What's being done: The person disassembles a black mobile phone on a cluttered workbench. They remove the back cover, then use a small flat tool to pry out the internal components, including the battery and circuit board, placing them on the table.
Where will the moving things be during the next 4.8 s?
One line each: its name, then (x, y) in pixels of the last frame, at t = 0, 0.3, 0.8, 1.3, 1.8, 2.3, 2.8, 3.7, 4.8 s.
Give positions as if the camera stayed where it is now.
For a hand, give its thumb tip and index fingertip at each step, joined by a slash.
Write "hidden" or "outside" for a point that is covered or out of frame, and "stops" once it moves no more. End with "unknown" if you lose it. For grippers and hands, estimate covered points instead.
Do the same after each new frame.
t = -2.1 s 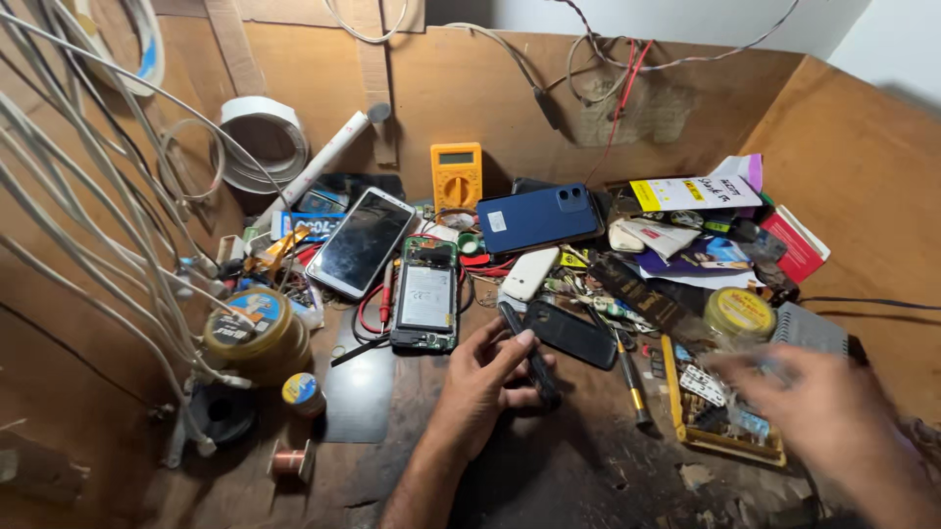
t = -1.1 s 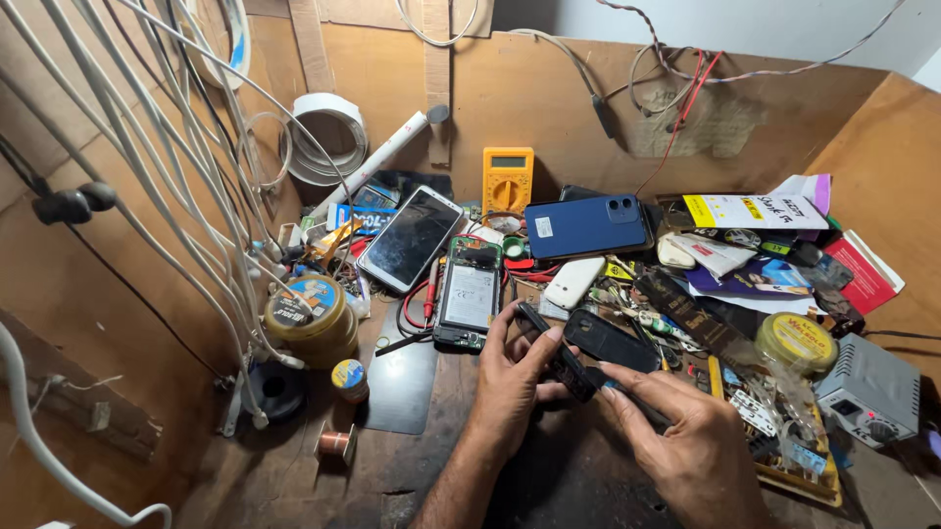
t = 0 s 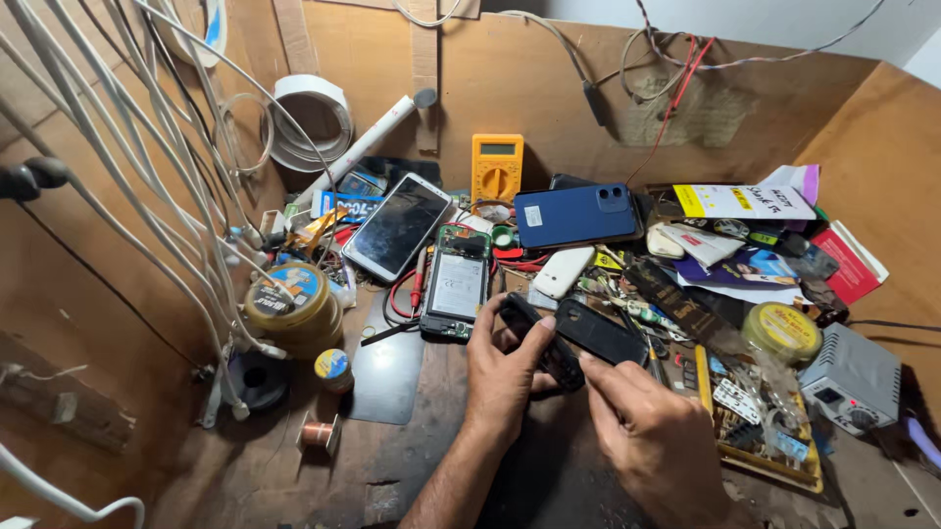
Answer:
black keypad phone (screen and circuit board): (541, 344) (544, 344) (544, 341) (550, 342) (541, 342) (531, 333) (524, 318) (530, 334) (564, 322)
small flat metal pry tool: (591, 367) (607, 373) (599, 372) (608, 339) (560, 317) hidden hidden (596, 354) hidden
black phone front cover with keypad: (537, 347) (539, 347) (539, 344) (545, 346) (535, 344) (524, 334) (518, 319) (523, 336) (531, 341)
left hand: (548, 323)/(518, 295) (549, 324)/(517, 294) (549, 328)/(511, 287) (561, 349)/(519, 286) (555, 341)/(526, 287) (551, 339)/(528, 292) (550, 346)/(521, 284) (536, 340)/(523, 290) (535, 338)/(516, 287)
right hand: (598, 395)/(591, 359) (597, 373)/(584, 362) (592, 374)/(585, 362) (604, 344)/(599, 323) (545, 315)/(546, 298) (532, 307)/(531, 288) (535, 309)/(533, 295) (555, 364)/(554, 342) (600, 329)/(590, 347)

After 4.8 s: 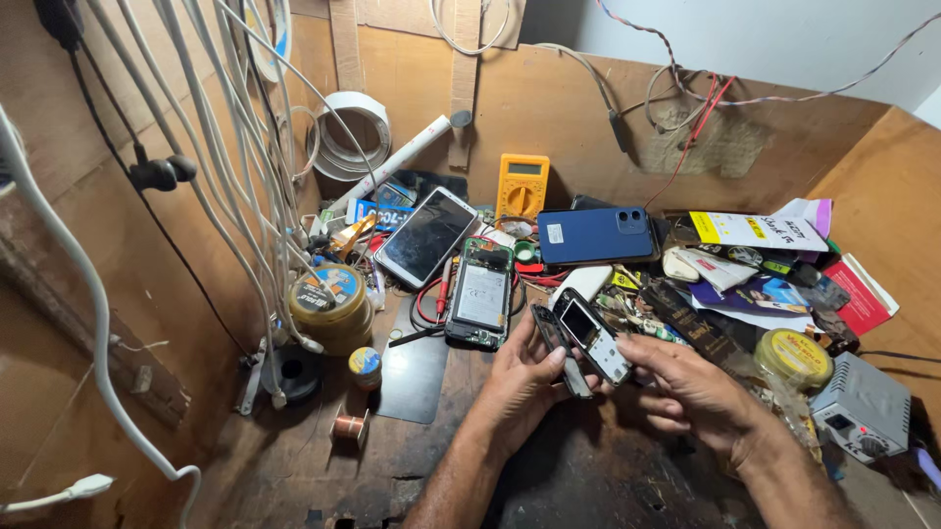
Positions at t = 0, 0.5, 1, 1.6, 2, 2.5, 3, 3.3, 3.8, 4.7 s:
black keypad phone (screen and circuit board): (591, 336) (612, 331) (585, 336) (581, 358) (583, 363) (588, 368) (585, 365) (581, 358) (582, 357) (581, 346)
small flat metal pry tool: hidden (666, 380) (654, 357) (640, 329) (635, 323) (621, 312) (622, 317) (630, 364) (639, 410) (644, 345)
black phone front cover with keypad: (560, 353) (545, 326) (536, 310) stops
left hand: (564, 350)/(544, 301) (553, 343)/(521, 284) (580, 348)/(577, 316) (579, 366)/(572, 321) (583, 372)/(572, 325) (585, 376)/(581, 336) (579, 381)/(588, 336) (574, 377)/(578, 329) (583, 373)/(577, 325) (574, 369)/(571, 334)
right hand: (626, 345)/(614, 362) (658, 342)/(625, 360) (631, 353)/(605, 362) (608, 322)/(602, 311) (608, 317)/(604, 310) (604, 311)/(605, 327) (586, 363)/(595, 323) (600, 375)/(603, 346) (616, 410)/(605, 385) (604, 344)/(606, 355)

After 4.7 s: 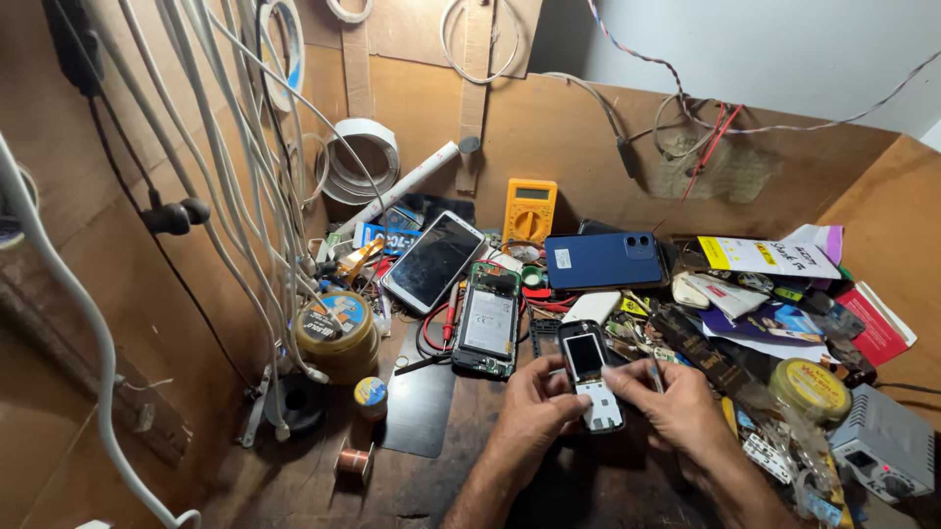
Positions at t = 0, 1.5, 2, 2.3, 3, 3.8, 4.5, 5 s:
black keypad phone (screen and circuit board): (591, 376) (574, 372) (573, 369) (575, 378) (574, 383) (580, 384) (576, 377) (572, 373)
small flat metal pry tool: (656, 376) (634, 405) (612, 372) (615, 375) (586, 344) (592, 344) (621, 374) (626, 390)
left hand: (584, 401)/(580, 363) (574, 390)/(562, 361) (575, 389)/(562, 363) (576, 403)/(528, 337) (578, 408)/(543, 331) (581, 409)/(550, 331) (580, 403)/(542, 329) (578, 394)/(533, 324)
right hand: (614, 375)/(616, 385) (610, 381)/(609, 377) (610, 375)/(616, 363) (613, 379)/(616, 364) (589, 355)/(592, 342) (593, 352)/(598, 339) (613, 365)/(610, 352) (617, 397)/(621, 375)

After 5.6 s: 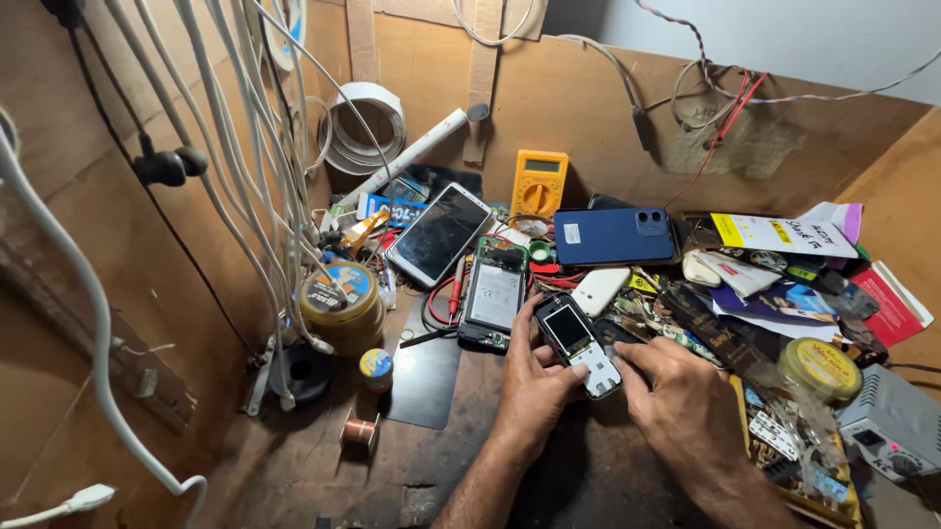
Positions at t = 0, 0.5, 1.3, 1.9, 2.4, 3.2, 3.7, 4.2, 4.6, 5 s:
black keypad phone (screen and circuit board): (578, 347) (577, 348) (584, 348) (585, 348) (591, 354) stops
small flat metal pry tool: (623, 360) (647, 383) (643, 373) (652, 382) (631, 335) (615, 322) stops
left hand: (584, 369)/(539, 296) (583, 370)/(539, 300) (582, 364)/(548, 298) (583, 365)/(550, 300) (585, 369)/(559, 311) (588, 373)/(561, 307) stops
right hand: (619, 367)/(623, 352) (626, 364)/(622, 360) (624, 355)/(619, 348) (635, 352)/(623, 353) (629, 337)/(630, 322) (612, 327)/(614, 312) stops

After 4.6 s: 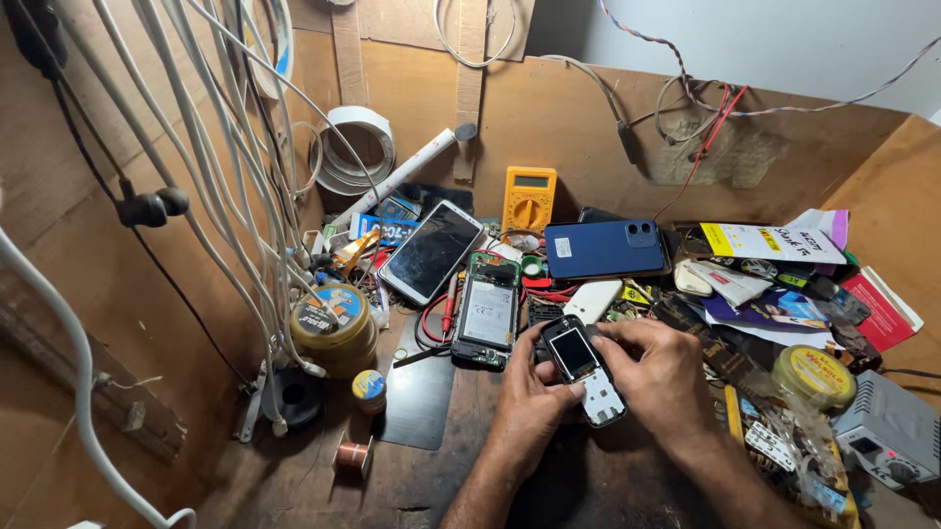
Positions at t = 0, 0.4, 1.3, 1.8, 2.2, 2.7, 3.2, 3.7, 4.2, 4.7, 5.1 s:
black keypad phone (screen and circuit board): (584, 372) (586, 371) (588, 372) (585, 369) (582, 367) (578, 350) (599, 358) (600, 372) (558, 345) (556, 343) (549, 342)
small flat metal pry tool: (606, 334) (608, 336) (629, 367) (634, 359) (635, 369) (637, 365) (664, 346) (652, 314) (595, 338) (589, 340) (582, 343)
left hand: (579, 389)/(552, 324) (580, 389)/(556, 321) (584, 391)/(568, 322) (581, 386)/(559, 327) (580, 384)/(557, 325) (575, 363)/(566, 330) (591, 353)/(526, 296) (602, 407)/(583, 330) (583, 366)/(530, 308) (578, 373)/(534, 315) (575, 370)/(527, 317)
right hand: (598, 339)/(601, 328) (601, 340)/(604, 324) (610, 344)/(602, 335) (624, 334)/(616, 325) (608, 403)/(603, 334) (609, 369)/(614, 366) (644, 365)/(638, 356) (629, 329)/(628, 327) (596, 344)/(597, 325) (590, 348)/(598, 329) (581, 349)/(588, 336)

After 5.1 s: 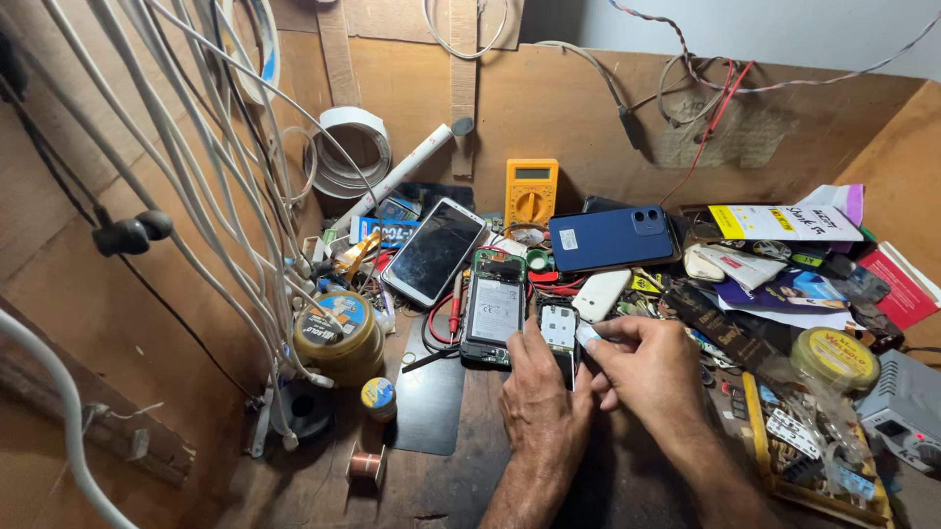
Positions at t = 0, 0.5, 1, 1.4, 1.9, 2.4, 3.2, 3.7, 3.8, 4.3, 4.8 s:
black keypad phone (screen and circuit board): (557, 341) (556, 341) (556, 341) (554, 341) (550, 342) (544, 331) (551, 335) (557, 336) (555, 337) (545, 345) (531, 349)
small flat metal pry tool: (591, 339) (602, 367) (588, 346) (584, 346) (596, 370) (610, 340) (596, 341) (613, 342) (617, 340) (627, 330) (688, 317)
black phone rear housing: hidden hidden hidden hidden hidden hidden (565, 350) (577, 365) (578, 362) (576, 351) (630, 326)
left hand: (585, 368)/(532, 316) (587, 362)/(532, 320) (589, 363)/(532, 318) (588, 360)/(531, 319) (587, 354)/(524, 318) (575, 334)/(533, 308) (559, 328)/(562, 310) (554, 332)/(550, 320) (548, 326)/(550, 314) (546, 322)/(563, 327) (482, 324)/(545, 310)
right hand: (591, 346)/(597, 332) (589, 340)/(584, 334) (589, 349)/(590, 343) (584, 348)/(592, 338) (587, 349)/(579, 341) (595, 330)/(589, 333) (559, 361)/(565, 349) (568, 359)/(587, 360) (572, 356)/(595, 359) (583, 333)/(590, 346) (650, 316)/(656, 325)

